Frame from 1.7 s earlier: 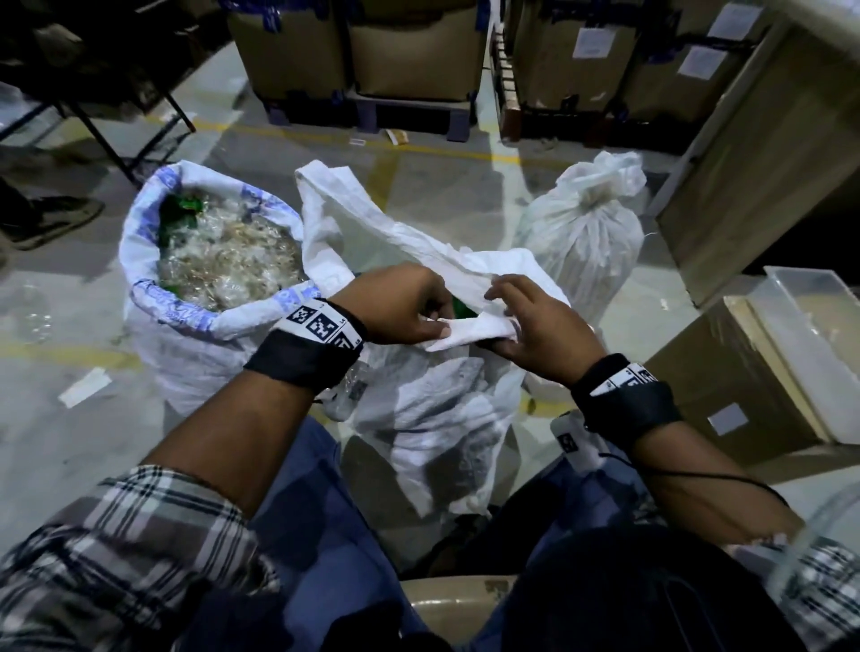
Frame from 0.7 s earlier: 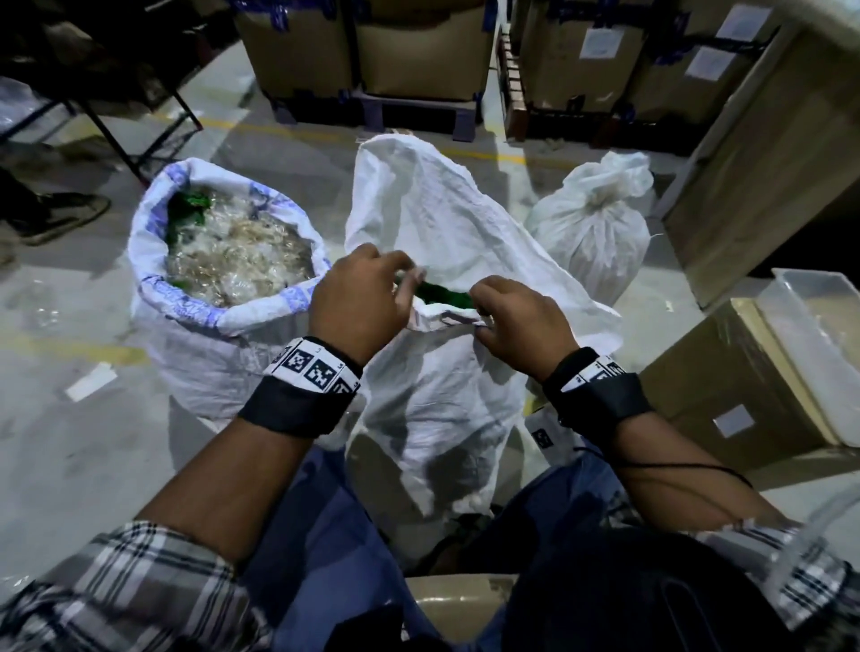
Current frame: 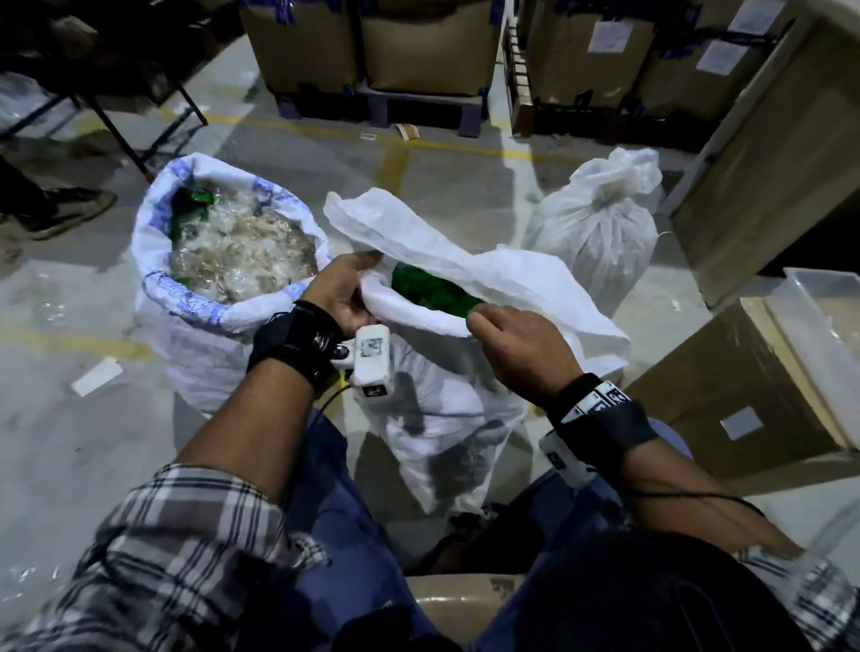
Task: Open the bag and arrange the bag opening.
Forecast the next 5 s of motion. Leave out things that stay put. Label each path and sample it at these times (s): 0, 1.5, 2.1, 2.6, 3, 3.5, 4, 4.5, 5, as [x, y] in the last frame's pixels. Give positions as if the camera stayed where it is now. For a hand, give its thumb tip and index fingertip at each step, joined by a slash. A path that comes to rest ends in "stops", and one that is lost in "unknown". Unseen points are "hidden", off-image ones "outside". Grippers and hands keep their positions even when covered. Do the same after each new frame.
white woven sack of green plastic pieces: [450, 343] [440, 367] [426, 380] [423, 381] [424, 382] [415, 386] [417, 376] [404, 383] [404, 379]
left hand: [384, 259]/[409, 260] [347, 303]/[364, 305] [402, 265]/[387, 289] [341, 280]/[336, 292] [322, 283]/[324, 291] [402, 266]/[406, 254] [342, 246]/[343, 254] [399, 247]/[401, 246] [364, 256]/[357, 256]
right hand: [485, 333]/[479, 333] [442, 272]/[441, 262] [417, 256]/[424, 259] [471, 287]/[466, 303] [438, 303]/[450, 309] [431, 282]/[423, 285] [453, 305]/[462, 293] [455, 291]/[443, 300] [446, 294]/[459, 285]

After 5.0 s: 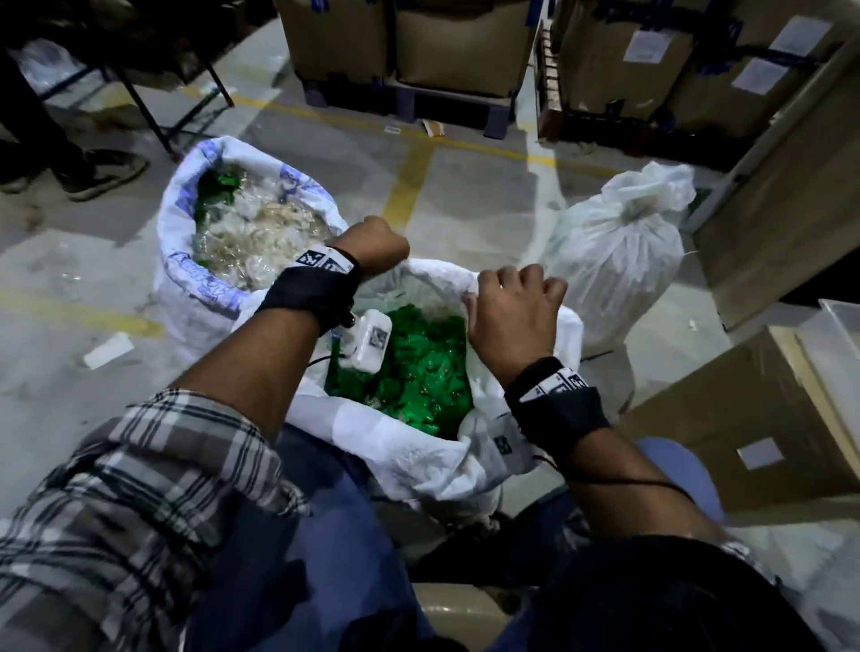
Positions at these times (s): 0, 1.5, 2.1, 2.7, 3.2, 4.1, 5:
white woven sack of green plastic pieces: [423, 383] [413, 392] [427, 379] [435, 380] [430, 382] [426, 368] [443, 357]
left hand: [394, 254]/[385, 254] [473, 286]/[464, 290] [427, 238]/[414, 232] [503, 274]/[509, 256] [505, 288]/[496, 275] [485, 273]/[477, 242] [483, 357]/[481, 343]
right hand: [474, 300]/[488, 292] [496, 306]/[492, 302] [536, 333]/[512, 333] [526, 300]/[535, 285] [527, 330]/[522, 332] [517, 348]/[516, 344] [497, 382]/[500, 348]

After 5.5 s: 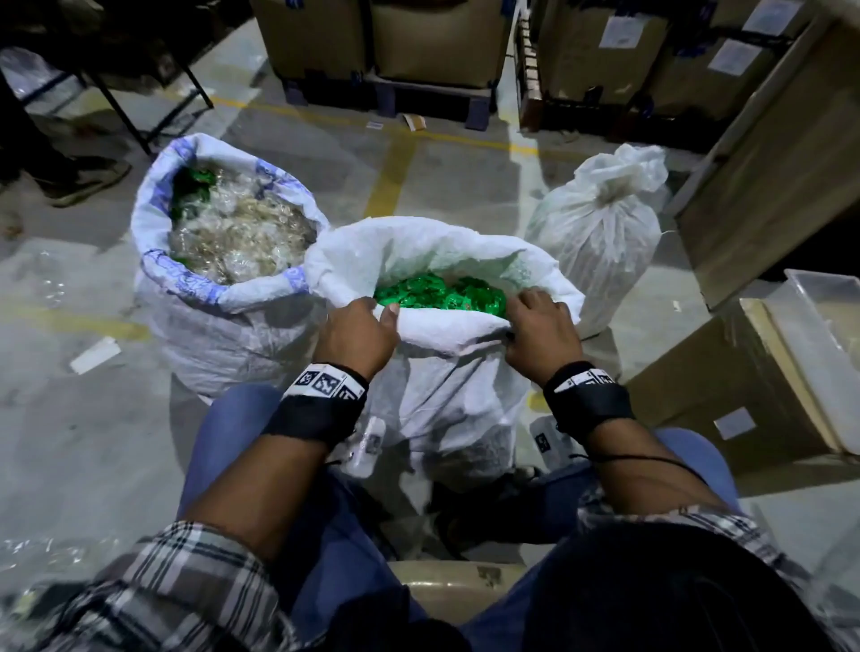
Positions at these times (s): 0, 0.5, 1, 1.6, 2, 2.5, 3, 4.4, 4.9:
white woven sack of green plastic pieces: [443, 336] [444, 328] [446, 330] [449, 324] [445, 330] [442, 330] [430, 335] [427, 343] [423, 339]
left hand: [392, 305]/[377, 308] [357, 292]/[347, 287] [363, 324]/[366, 325] [366, 279]/[351, 287] [354, 310]/[366, 301] [364, 287]/[333, 271] [339, 275]/[337, 271] [367, 280]/[362, 288] [348, 272]/[353, 274]
right hand: [512, 339]/[512, 316] [481, 342]/[474, 339] [480, 358]/[472, 360] [489, 368]/[491, 364] [482, 377]/[486, 384] [491, 393]/[493, 393] [478, 414]/[459, 426] [401, 260]/[400, 228] [409, 245]/[414, 238]

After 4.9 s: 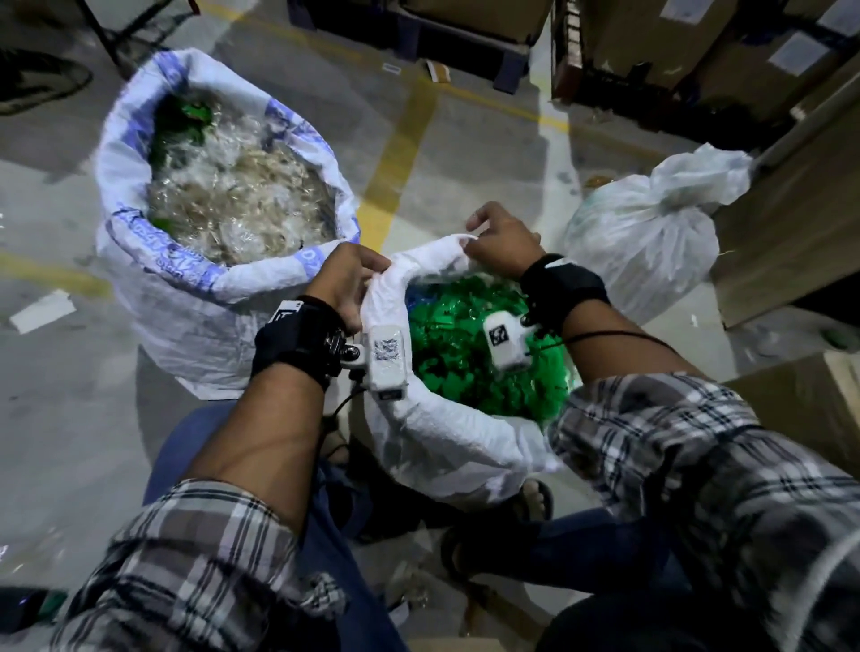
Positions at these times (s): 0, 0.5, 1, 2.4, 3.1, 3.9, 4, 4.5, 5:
white woven sack of green plastic pieces: [470, 366] [473, 362] [492, 347] [457, 377] [461, 379] [453, 385] [460, 384] [490, 367] [485, 316]
left hand: [388, 273]/[395, 277] [409, 292]/[388, 307] [373, 277]/[392, 280] [413, 280]/[372, 265] [410, 263]/[389, 274] [342, 329]/[322, 319] [353, 313]/[338, 312] [459, 317]/[432, 264] [425, 193]/[425, 214]
right hand: [462, 243]/[469, 235] [460, 274]/[468, 253] [481, 391]/[473, 355] [573, 347]/[573, 365] [596, 321]/[585, 333] [595, 354]/[598, 345] [568, 366]/[564, 352] [535, 350]/[552, 329] [563, 270]/[567, 249]

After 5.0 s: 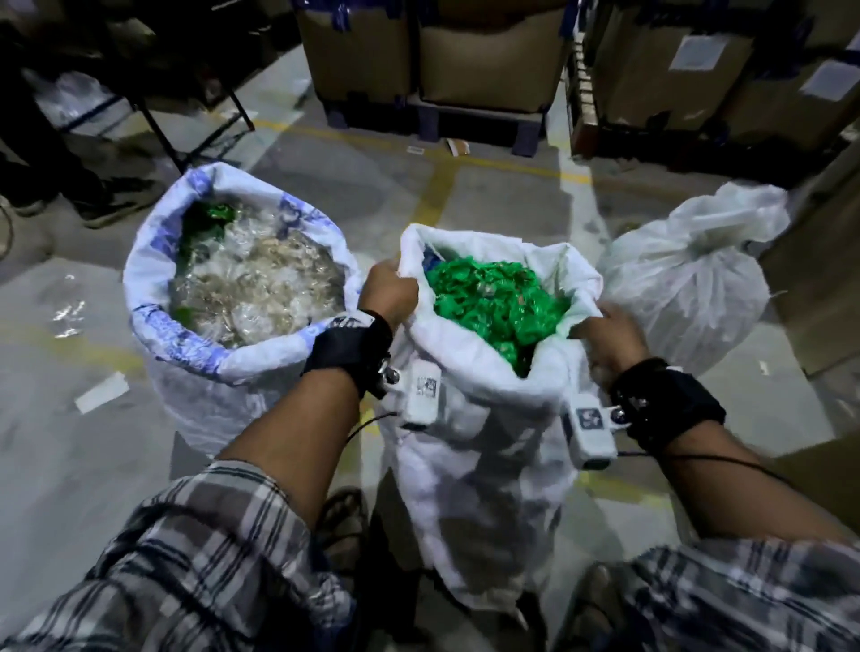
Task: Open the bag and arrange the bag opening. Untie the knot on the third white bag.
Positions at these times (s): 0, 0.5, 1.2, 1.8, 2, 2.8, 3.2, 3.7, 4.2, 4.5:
white woven sack of green plastic pieces: [490, 383] [464, 265] [426, 269] stops
small tied white bag: [689, 280] [689, 280] [689, 280] [658, 295] [656, 291] [603, 459] [578, 500] [565, 485] [553, 505] [561, 499]
thin white tie string: hidden hidden hidden hidden hidden hidden hidden hidden [557, 448] [579, 440]
left hand: [415, 265]/[419, 284] [374, 215]/[355, 183] [462, 257]/[457, 232] [562, 337]/[564, 337] [558, 336]/[560, 338] [630, 382]/[630, 379] [562, 396]/[597, 362] [554, 402]/[621, 381] [520, 421]/[544, 405] [550, 411]/[577, 376]
right hand: [572, 329]/[574, 307] [539, 257]/[562, 221] [541, 304]/[538, 286] [648, 292]/[687, 296] [655, 289]/[672, 293] [607, 478]/[623, 485] [618, 460]/[625, 455] [567, 441]/[585, 415] [563, 452]/[568, 443] [600, 436]/[595, 440]

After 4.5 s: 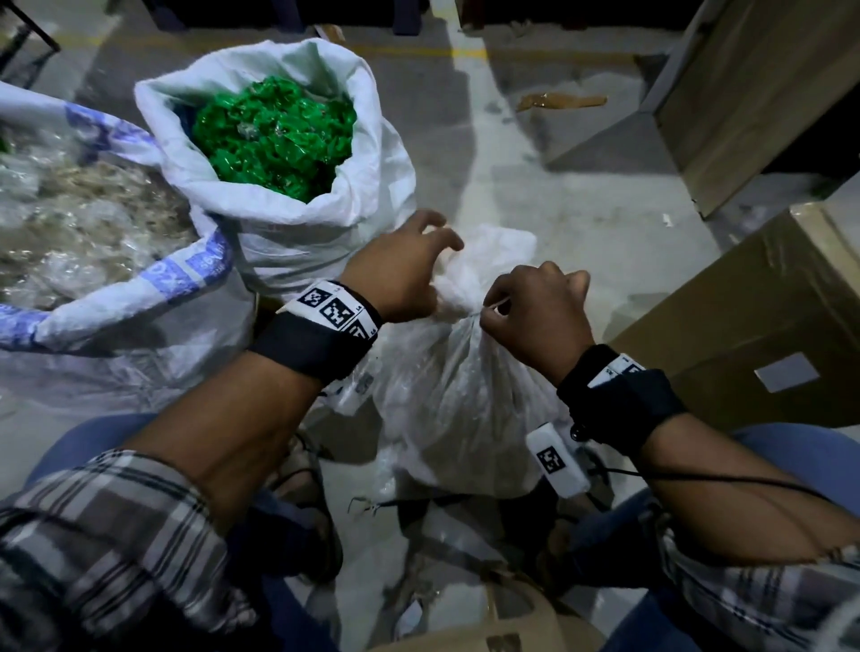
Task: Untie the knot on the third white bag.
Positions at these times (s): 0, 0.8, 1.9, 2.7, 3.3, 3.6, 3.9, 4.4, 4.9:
thin white tie string: [474, 316] [484, 309] [471, 327] [492, 335] [476, 338] [463, 338] [475, 346] [476, 349] [464, 340]
left hand: [439, 293]/[461, 250] [460, 313]/[472, 299] [468, 331]/[467, 322] [481, 336]/[480, 330] [467, 332]/[466, 327] [448, 327]/[455, 322] [460, 338]/[463, 332] [464, 338]/[472, 335] [449, 335]/[470, 334]
right hand: [493, 306]/[490, 311] [497, 312]/[504, 318] [480, 322]/[488, 340] [506, 326]/[508, 340] [478, 328]/[479, 330] [473, 342]/[458, 325] [478, 344]/[481, 337] stops

